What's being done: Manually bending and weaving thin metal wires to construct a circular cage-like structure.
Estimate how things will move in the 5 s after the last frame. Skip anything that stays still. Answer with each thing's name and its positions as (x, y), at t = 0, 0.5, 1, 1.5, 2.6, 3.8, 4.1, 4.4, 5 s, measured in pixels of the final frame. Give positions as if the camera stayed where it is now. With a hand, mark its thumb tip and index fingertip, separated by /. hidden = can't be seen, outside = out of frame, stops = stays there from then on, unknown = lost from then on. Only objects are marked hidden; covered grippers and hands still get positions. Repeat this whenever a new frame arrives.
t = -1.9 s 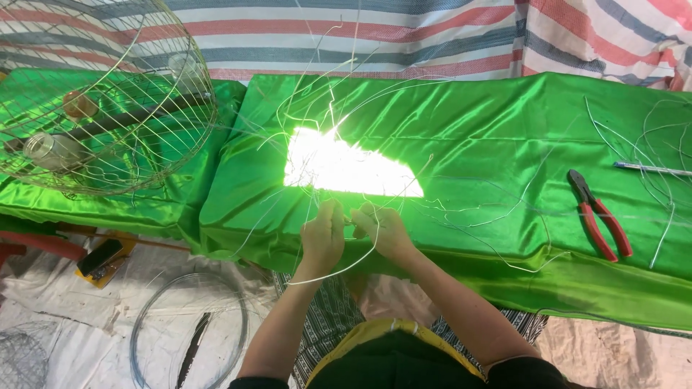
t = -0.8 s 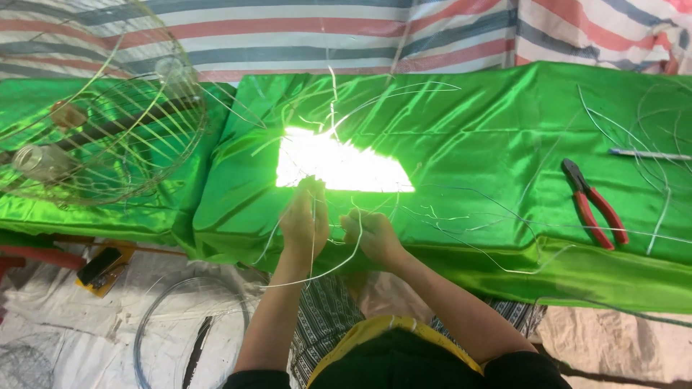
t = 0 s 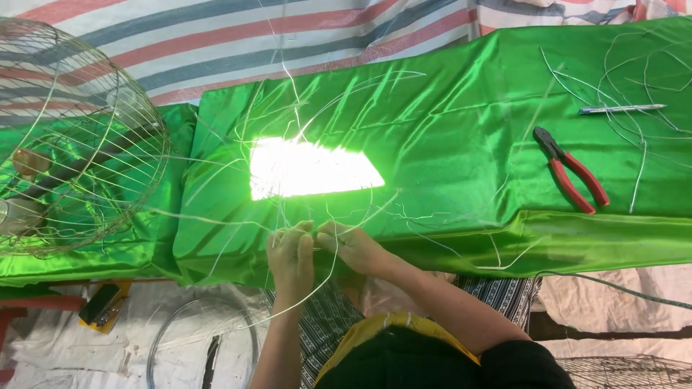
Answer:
thin wire cage frame with loose strands: (308, 184) (301, 194) (300, 194) (300, 196) (300, 190) (295, 189) (296, 187) stops
left hand: (308, 237)/(313, 227) (296, 242)/(313, 239) (293, 248)/(311, 249) (290, 243)/(307, 252) (286, 230)/(298, 252) (314, 230)/(311, 247) (305, 233)/(301, 232) (313, 246)/(305, 229) (307, 224)/(306, 222)
right hand: (323, 238)/(316, 241) (358, 233)/(352, 211) (348, 207)/(331, 201) (339, 202)/(338, 220) (365, 165)/(358, 171) (349, 181)/(351, 186) (346, 185)/(347, 191) (336, 186)/(342, 192) (340, 224)/(331, 195)

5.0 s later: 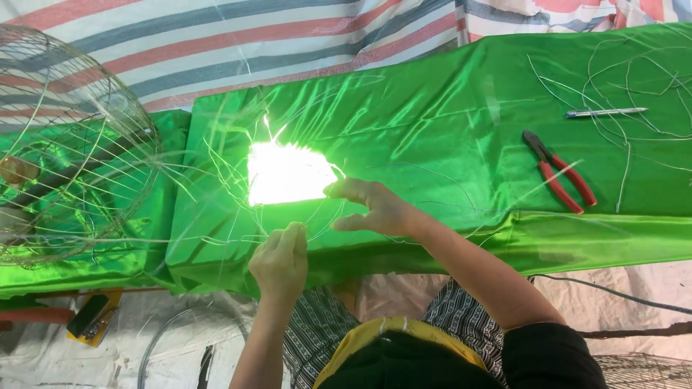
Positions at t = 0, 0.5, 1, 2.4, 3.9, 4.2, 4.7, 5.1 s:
left hand: (301, 227)/(300, 226) (290, 227)/(293, 222) (288, 231)/(291, 230) (290, 233)/(293, 225) (283, 241)/(281, 231) (291, 242)/(290, 245) (312, 254)/(303, 232) (314, 245)/(307, 249)
right hand: (334, 226)/(324, 198) (372, 243)/(372, 219) (358, 239)/(364, 233) (342, 226)/(338, 212) (345, 214)/(340, 213) (340, 212)/(333, 204) (349, 204)/(339, 198) (348, 204)/(343, 204)

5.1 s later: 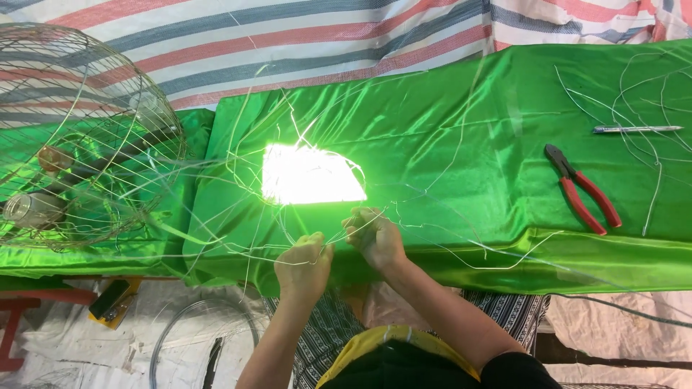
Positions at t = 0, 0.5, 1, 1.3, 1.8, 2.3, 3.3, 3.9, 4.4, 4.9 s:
thin wire cage frame with loose strands: (311, 192) (315, 189) (314, 190) (316, 188) (320, 186) (321, 180) (319, 180) stops
left hand: (328, 249)/(321, 252) (333, 240)/(322, 251) (333, 242)/(326, 251) (340, 236)/(328, 245) (339, 234)/(327, 241) (321, 232)/(323, 230) (314, 214)/(328, 234) (307, 214)/(328, 222) (303, 215)/(324, 242) (298, 213)/(320, 238)
right hand: (364, 210)/(359, 210) (361, 210)/(356, 210) (361, 209)/(357, 207) (360, 210)/(357, 208) (347, 224)/(343, 223) (362, 210)/(359, 206) (376, 202)/(364, 208) (369, 206)/(363, 205) (366, 212)/(360, 201) (363, 223)/(362, 206)

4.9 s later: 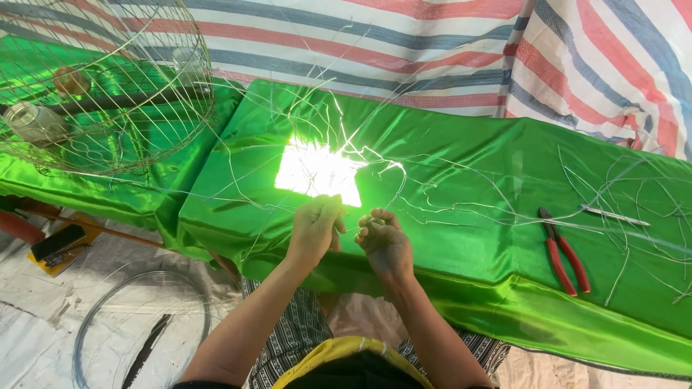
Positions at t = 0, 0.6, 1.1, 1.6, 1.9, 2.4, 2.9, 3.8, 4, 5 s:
left hand: (336, 195)/(346, 225) (338, 202)/(350, 221) (355, 212)/(357, 235) (360, 228)/(362, 245) (350, 239)/(361, 234) (350, 231)/(359, 212) (340, 231)/(353, 216) (346, 235)/(359, 223) (348, 234)/(359, 223) (350, 237)/(366, 227)
right hand: (375, 227)/(377, 211) (364, 235)/(366, 226) (370, 256)/(368, 251) (357, 220)/(360, 226) (352, 219)/(361, 230) (363, 209)/(364, 228) (368, 207)/(366, 219) (380, 203)/(372, 203) (379, 202)/(376, 202) (364, 195)/(365, 207)

